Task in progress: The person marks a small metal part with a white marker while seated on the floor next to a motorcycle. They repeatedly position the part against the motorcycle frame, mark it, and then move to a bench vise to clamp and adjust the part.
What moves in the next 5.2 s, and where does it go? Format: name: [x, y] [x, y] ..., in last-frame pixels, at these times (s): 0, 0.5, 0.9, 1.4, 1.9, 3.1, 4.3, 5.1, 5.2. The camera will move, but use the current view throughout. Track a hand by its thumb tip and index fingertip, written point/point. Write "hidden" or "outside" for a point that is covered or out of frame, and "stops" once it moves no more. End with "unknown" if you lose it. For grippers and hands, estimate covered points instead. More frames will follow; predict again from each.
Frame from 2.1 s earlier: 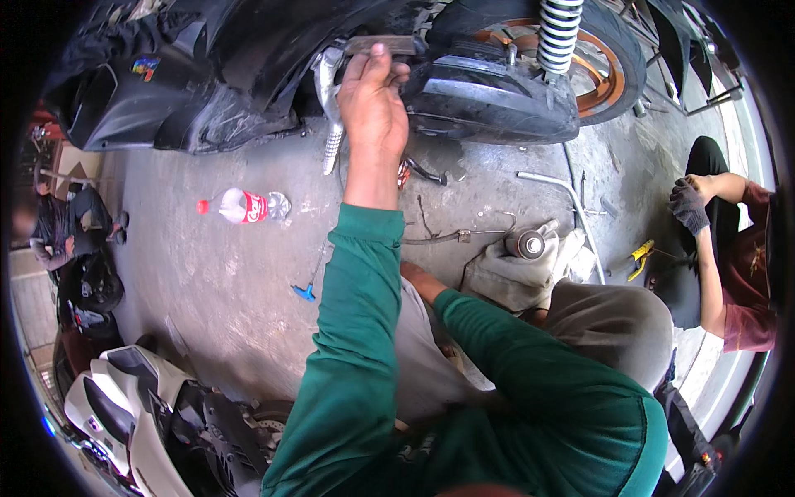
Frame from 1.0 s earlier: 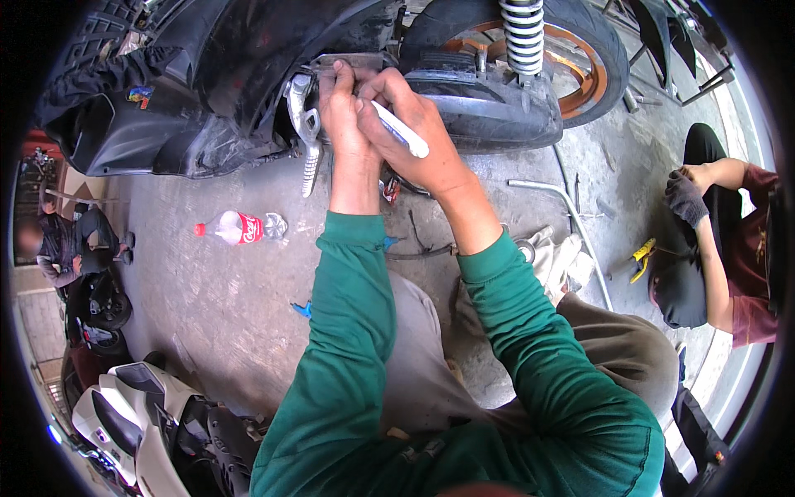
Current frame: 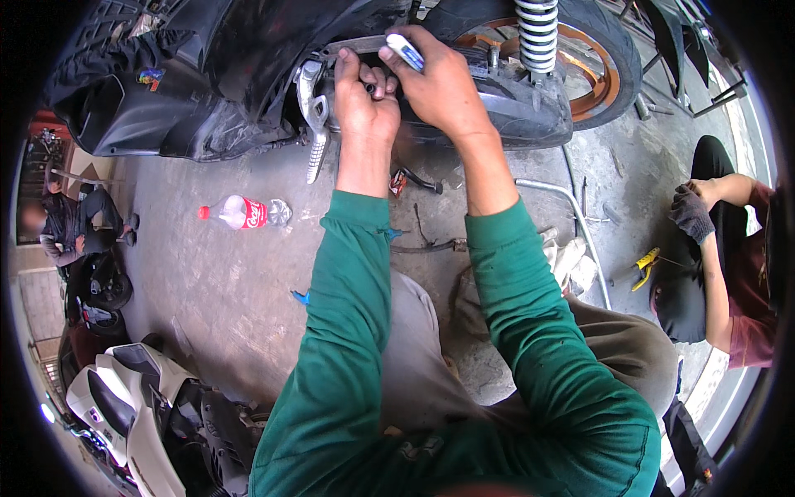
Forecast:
bent flat metal bracket: [358, 46] [394, 73] [419, 108] [415, 126] [410, 125] [402, 115] [339, 59] [349, 42] [350, 43]
white marker pen: [405, 52] [423, 113] [539, 97] [531, 122] [526, 120] [515, 104] [375, 107] [393, 45] [394, 45]
left hand: [342, 51]/[354, 57] [380, 60]/[402, 76] [405, 118]/[399, 132] [399, 133]/[393, 127] [398, 137]/[389, 128] [391, 127]/[379, 128] [339, 64]/[338, 79] [338, 71]/[325, 59] [338, 70]/[326, 57]
right hand: [388, 53]/[395, 34] [409, 95]/[411, 81] [538, 53]/[464, 86] [477, 92]/[460, 84] [465, 93]/[453, 82] [459, 87]/[441, 83] [366, 114]/[353, 68] [368, 45]/[360, 42] [368, 45]/[361, 44]

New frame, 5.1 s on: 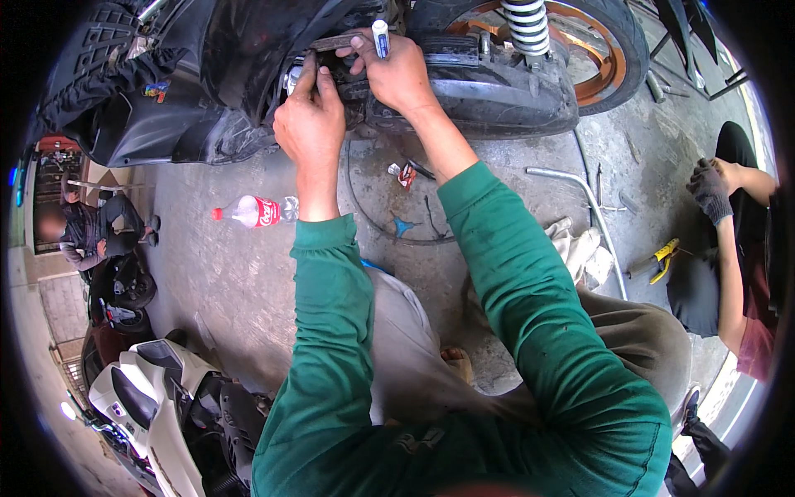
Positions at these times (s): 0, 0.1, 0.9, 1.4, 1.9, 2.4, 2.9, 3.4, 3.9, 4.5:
bent flat metal bracket: [335, 42] [336, 43] [318, 63] [321, 62] [286, 75] [298, 62] [299, 62] [309, 64] [312, 67] [298, 62]
white marker pen: [381, 40] [382, 40] [353, 92] [328, 108] [328, 80] [353, 63] [350, 63] [355, 66] [358, 74] [389, 62]
left hand: [327, 72]/[314, 61] [326, 71]/[314, 59] [312, 78]/[302, 65] [309, 87]/[310, 71] [294, 80]/[282, 73] [303, 75]/[292, 75] [305, 73]/[295, 77] [312, 83]/[300, 81] [320, 84]/[306, 82] [304, 73]/[296, 78]
right hand: [355, 43]/[348, 41] [355, 43]/[350, 42] [327, 82]/[334, 64] [319, 96]/[329, 73] [303, 75]/[309, 68] [316, 69]/[315, 61] [321, 66]/[318, 61] [320, 73]/[318, 67] [321, 82]/[321, 73] [393, 36]/[347, 52]

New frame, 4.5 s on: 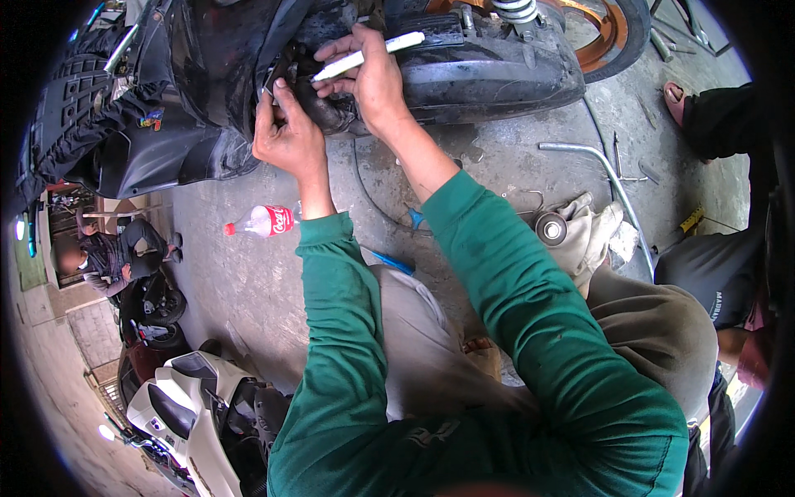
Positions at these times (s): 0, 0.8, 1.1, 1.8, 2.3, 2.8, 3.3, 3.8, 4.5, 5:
bent flat metal bracket: [273, 73] [272, 75] [272, 73] [318, 60] [383, 90] [346, 112] [327, 131] [328, 121] [314, 111] [322, 109]
white marker pen: [368, 56] [351, 50] [339, 79] [383, 80] [488, 101] [496, 183] [488, 202] [496, 188] [464, 123] [470, 112]
left hand: [282, 84]/[275, 89] [284, 85]/[275, 89] [285, 89]/[273, 89] [340, 95]/[328, 76] [371, 103]/[359, 80] [320, 135]/[309, 123] [299, 151]/[292, 143] [303, 135]/[284, 128] [297, 125]/[298, 110] [300, 121]/[306, 108]
right hand: [365, 28]/[321, 53] [314, 37]/[307, 41] [288, 85]/[301, 58] [326, 75]/[347, 56] [420, 80]/[434, 67] [381, 176]/[412, 122] [385, 164]/[412, 153] [380, 146]/[403, 146] [349, 102]/[372, 89] [351, 92]/[385, 74]

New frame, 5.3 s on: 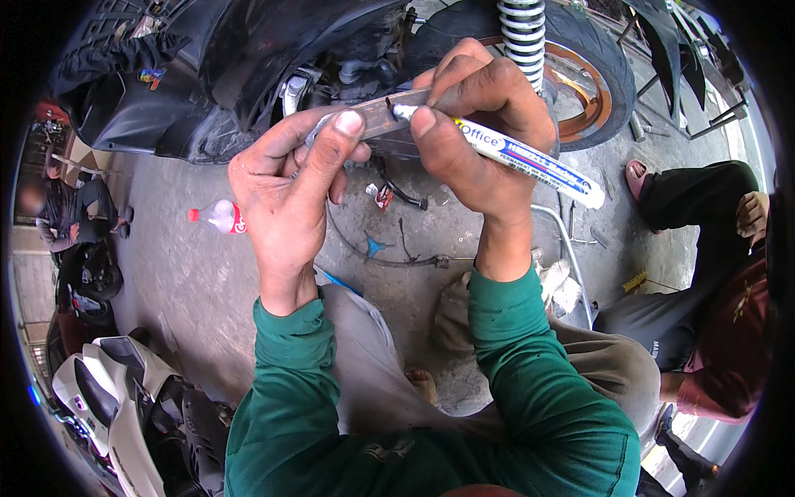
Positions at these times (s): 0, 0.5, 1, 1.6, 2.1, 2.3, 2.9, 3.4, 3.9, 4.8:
bent flat metal bracket: [376, 116] [377, 112] [379, 107] [383, 103] [326, 82] [353, 67] [465, 72] [473, 85] [330, 158] [477, 189]
white marker pen: [502, 152] [504, 141] [509, 137] [516, 127] [612, 142] [580, 202] [605, 256] [764, 280] [721, 118] [689, 53]
bent silver metal tube: [569, 251] [569, 251] [569, 251] [569, 251] [569, 251] [569, 251] [624, 273] hidden hidden outside
left hand: [350, 120]/[351, 112] [351, 116]/[354, 107] [351, 113]/[356, 106] [352, 106]/[357, 98] [316, 88]/[319, 75] [342, 88]/[342, 75] [435, 90]/[437, 83] [435, 107]/[441, 94] [256, 232]/[281, 160] [414, 216]/[396, 166]
right hand: [411, 118]/[441, 110] [412, 112]/[443, 106] [421, 110]/[443, 107] [418, 104]/[439, 100] [571, 138]/[563, 139] [573, 203]/[580, 201] [602, 265]/[608, 264] [758, 252]/[746, 240] [704, 80]/[679, 77] [672, 8]/[648, 10]

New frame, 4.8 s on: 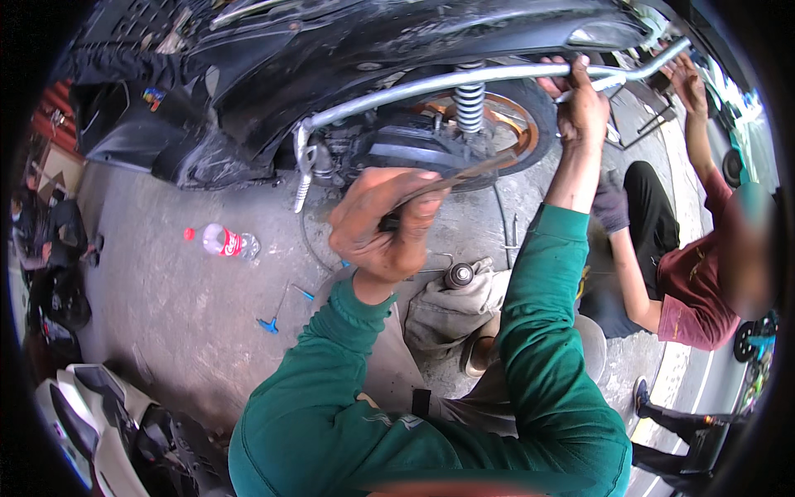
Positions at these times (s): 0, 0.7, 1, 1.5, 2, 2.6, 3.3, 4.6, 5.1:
bent flat metal bracket: [453, 179] [464, 187] [467, 188] [436, 181] [428, 180] [435, 182] [454, 185] [478, 184] [456, 162]
white marker pen: [594, 87] [601, 86] [600, 84] [587, 82] [586, 80] [586, 79] [596, 85] [566, 218] [499, 205]
bent silver metal tube: [497, 73] [507, 75] [517, 74] [572, 79] [567, 77] [557, 74] [523, 76] [531, 227] [534, 224]
left hand: [429, 191]/[422, 171] [434, 202]/[426, 176] [437, 206]/[425, 181] [405, 209]/[405, 177] [400, 208]/[403, 182] [407, 213]/[401, 179] [428, 214]/[416, 178] [471, 178]/[472, 184] [443, 158]/[444, 168]
right hand: [582, 57]/[566, 60] [581, 60]/[568, 60] [579, 59]/[568, 63] [568, 57]/[554, 62] [567, 55]/[553, 61] [567, 54]/[553, 58] [574, 58]/[562, 60] [556, 211]/[551, 215] [481, 191]/[472, 201]

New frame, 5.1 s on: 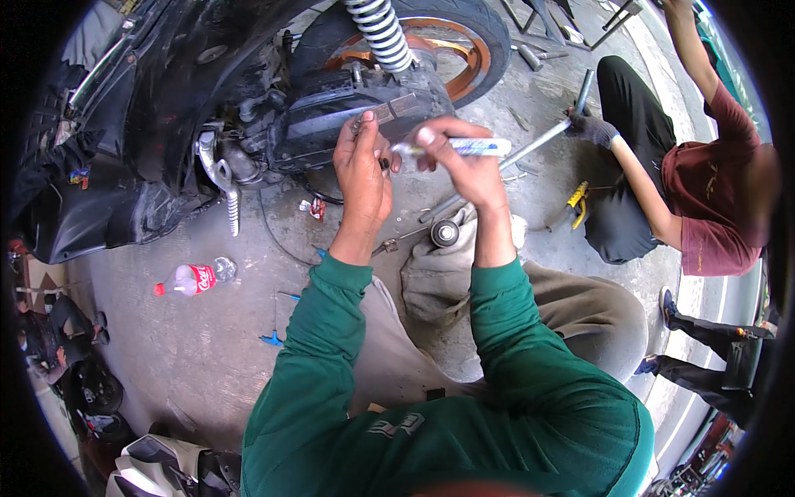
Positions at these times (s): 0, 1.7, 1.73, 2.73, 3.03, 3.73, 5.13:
bent flat metal bracket: [386, 113] [505, 194] [501, 196] [498, 160] [483, 125] [320, 163] [303, 125]
white marker pen: [457, 148] [539, 201] [535, 203] [535, 152] [524, 85] [353, 73] [347, 62]
small flat grey metal plate: [519, 119] [519, 119] [519, 119] [543, 171] [508, 119] [330, 138] [294, 105]
left hand: [368, 113]/[374, 125] [511, 186]/[506, 190] [509, 190]/[503, 194] [501, 155]/[499, 153] [484, 121]/[479, 108] [314, 148]/[308, 138] [291, 119]/[298, 116]
right hand: [428, 139]/[422, 152] [536, 205]/[538, 206] [534, 204]/[537, 203] [528, 164]/[530, 161] [509, 110]/[496, 93] [351, 130]/[346, 107] [342, 104]/[352, 83]

